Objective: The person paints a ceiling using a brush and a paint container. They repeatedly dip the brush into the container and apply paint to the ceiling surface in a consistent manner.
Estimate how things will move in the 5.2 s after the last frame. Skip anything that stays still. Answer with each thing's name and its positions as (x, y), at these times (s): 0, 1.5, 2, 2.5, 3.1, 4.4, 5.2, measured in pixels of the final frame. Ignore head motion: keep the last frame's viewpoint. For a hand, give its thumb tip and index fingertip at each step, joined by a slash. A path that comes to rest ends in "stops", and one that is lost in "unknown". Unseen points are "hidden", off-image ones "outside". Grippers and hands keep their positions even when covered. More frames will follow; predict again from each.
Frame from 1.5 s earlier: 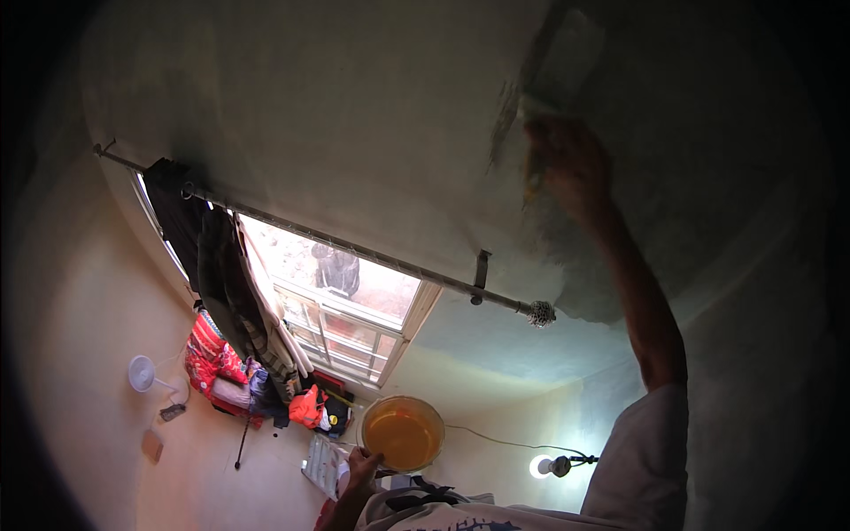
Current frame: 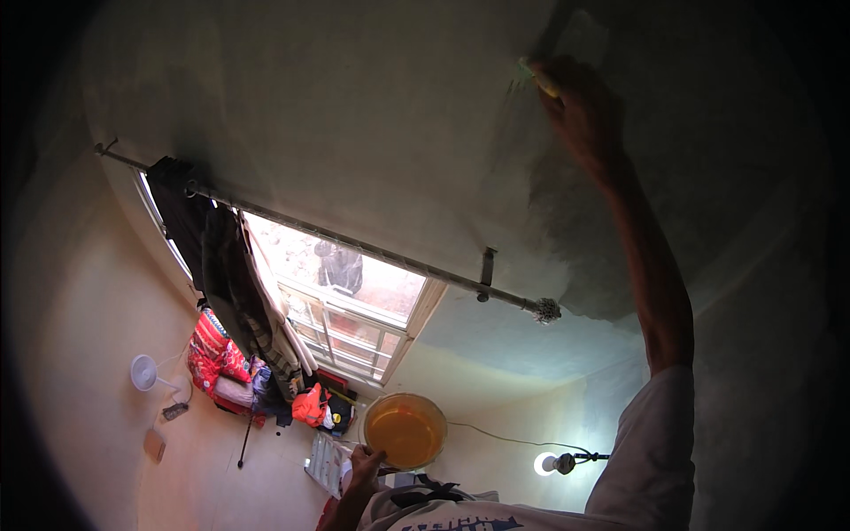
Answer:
wide paint brush: (542, 80) (564, 56) (500, 138) (572, 10) (499, 188) (614, 3) (568, 63)
right hand: (541, 86)/(535, 67) (565, 63)/(565, 56) (509, 149)/(495, 134) (569, 13)/(568, 3) (500, 205)/(492, 187) (594, 4)/outside outside

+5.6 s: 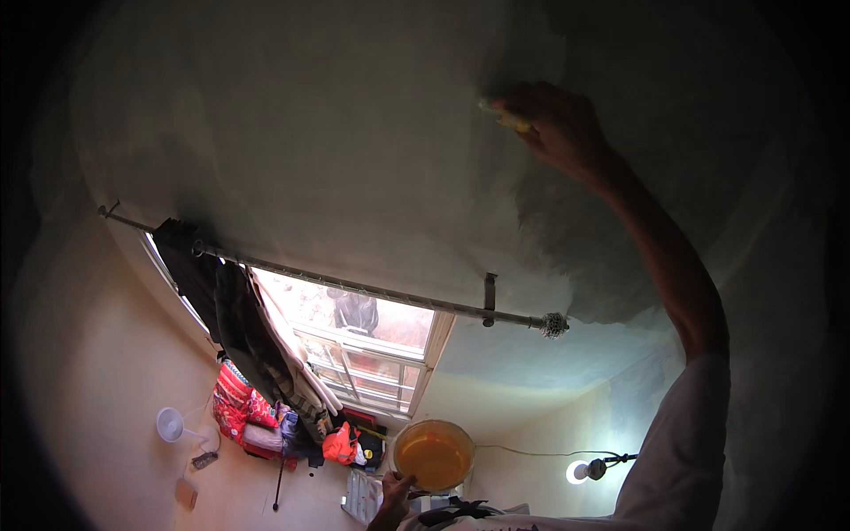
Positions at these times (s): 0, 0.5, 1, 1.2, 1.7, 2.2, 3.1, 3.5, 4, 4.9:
wide paint brush: (507, 117) (526, 24) (477, 251) (506, 157) (532, 118) (478, 279) (459, 428) (442, 431) (446, 435) (485, 408)
round orange paint container: (433, 455) (429, 455) (431, 460) (429, 460) (434, 458) (433, 461) (445, 441) (451, 443) (447, 446) (435, 439)
left hand: (415, 476)/(403, 474) (413, 475)/(401, 475) (411, 481)/(408, 475) (411, 481)/(407, 475) (416, 479)/(405, 476) (415, 482)/(404, 479) (427, 465)/(417, 463) (431, 466)/(419, 464) (429, 467)/(416, 467) (417, 462)/(406, 461)
right hand: (515, 119)/(499, 94) (522, 44)/(521, 29) (487, 259)/(471, 245) (514, 166)/(506, 151) (534, 127)/(524, 106) (486, 283)/(474, 271) (456, 432)/(459, 424) (433, 436)/(435, 428) (439, 441)/(439, 434) (507, 405)/(494, 403)

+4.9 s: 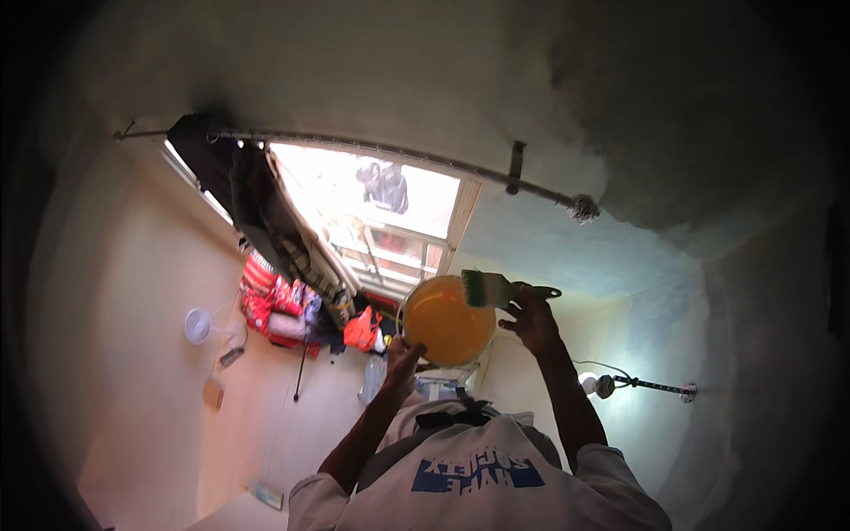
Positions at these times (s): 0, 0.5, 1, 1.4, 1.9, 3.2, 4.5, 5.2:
wide paint brush: (502, 289) (620, 93) (611, 5) outside (581, 106) (600, 72) (551, 133) (557, 92)
round orange paint container: (448, 320) (444, 336) stops
left hand: (425, 344)/(415, 342) (424, 359)/(416, 354) (419, 360)/(413, 355) (420, 362)/(415, 353) stops
right hand: (526, 289)/(513, 286) (622, 97)/(621, 78) (625, 10)/outside outside (591, 119)/(575, 96) (605, 78)/(595, 57) (556, 152)/(544, 133) (562, 110)/(544, 89)

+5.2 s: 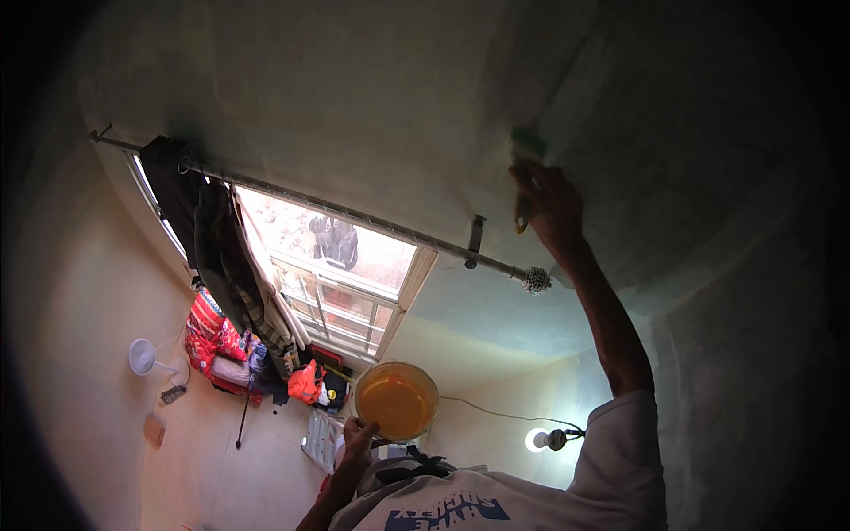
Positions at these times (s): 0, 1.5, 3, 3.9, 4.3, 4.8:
wide paint brush: (525, 175) (596, 60) (600, 52) (505, 229) (612, 64) (567, 143)
right hand: (527, 191)/(514, 172) (598, 68)/(590, 44) (598, 58)/(606, 47) (512, 242)/(497, 223) (617, 73)/(611, 55) (567, 161)/(561, 135)

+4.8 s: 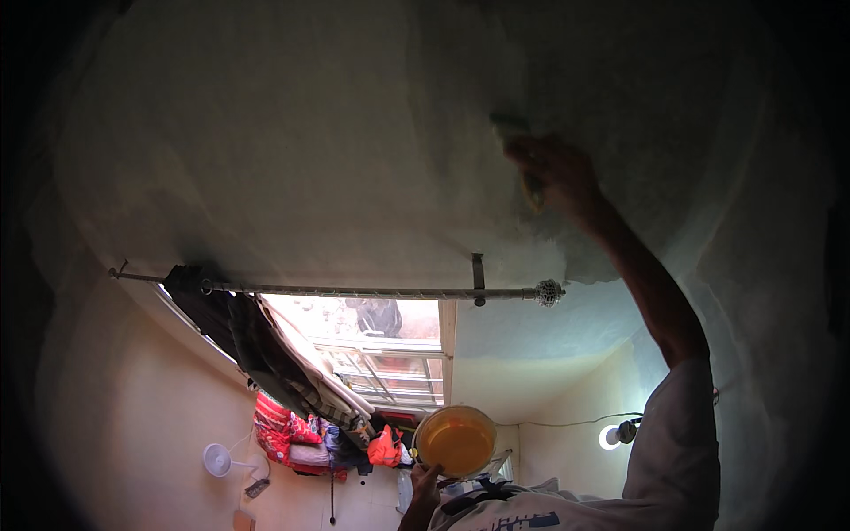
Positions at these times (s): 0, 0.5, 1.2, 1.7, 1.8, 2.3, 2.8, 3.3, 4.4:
wide paint brush: (521, 157) (509, 76) (495, 258) (522, 231) (516, 252) (536, 228) (531, 254) (545, 217) (552, 259)
right hand: (529, 173)/(510, 152) (517, 85)/(506, 67) (505, 275)/(492, 262) (526, 249)/(517, 236) (519, 268)/(510, 258) (542, 235)/(532, 226) (536, 271)/(528, 260) (549, 226)/(541, 217) (555, 276)/(549, 266)

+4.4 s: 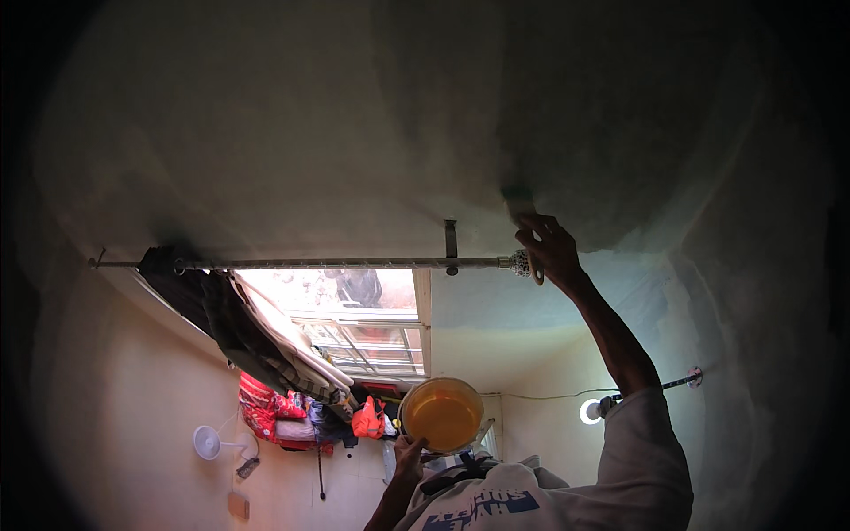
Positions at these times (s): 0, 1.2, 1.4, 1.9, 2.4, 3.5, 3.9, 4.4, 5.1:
wide paint brush: (526, 228) (515, 242) (517, 220) (509, 221) (522, 171) (448, 381) (456, 384) (462, 380) (552, 162)
round orange paint container: (441, 414) (439, 414) (439, 414) (440, 416) (437, 413) (455, 394) (454, 397) (452, 398) (440, 409)
left hand: (426, 437)/(418, 436) (424, 437)/(416, 436) (424, 438)/(415, 437) (426, 438)/(417, 437) (422, 436)/(416, 434) (439, 422)/(427, 419) (436, 423)/(426, 423) (434, 421)/(431, 416) (428, 433)/(421, 431)
right hand: (529, 245)/(523, 236) (520, 261)/(511, 251) (521, 231)/(517, 226) (516, 244)/(504, 230) (532, 178)/(524, 169) (439, 380)/(443, 380) (445, 387)/(449, 383) (464, 384)/(462, 377) (548, 163)/(547, 148)

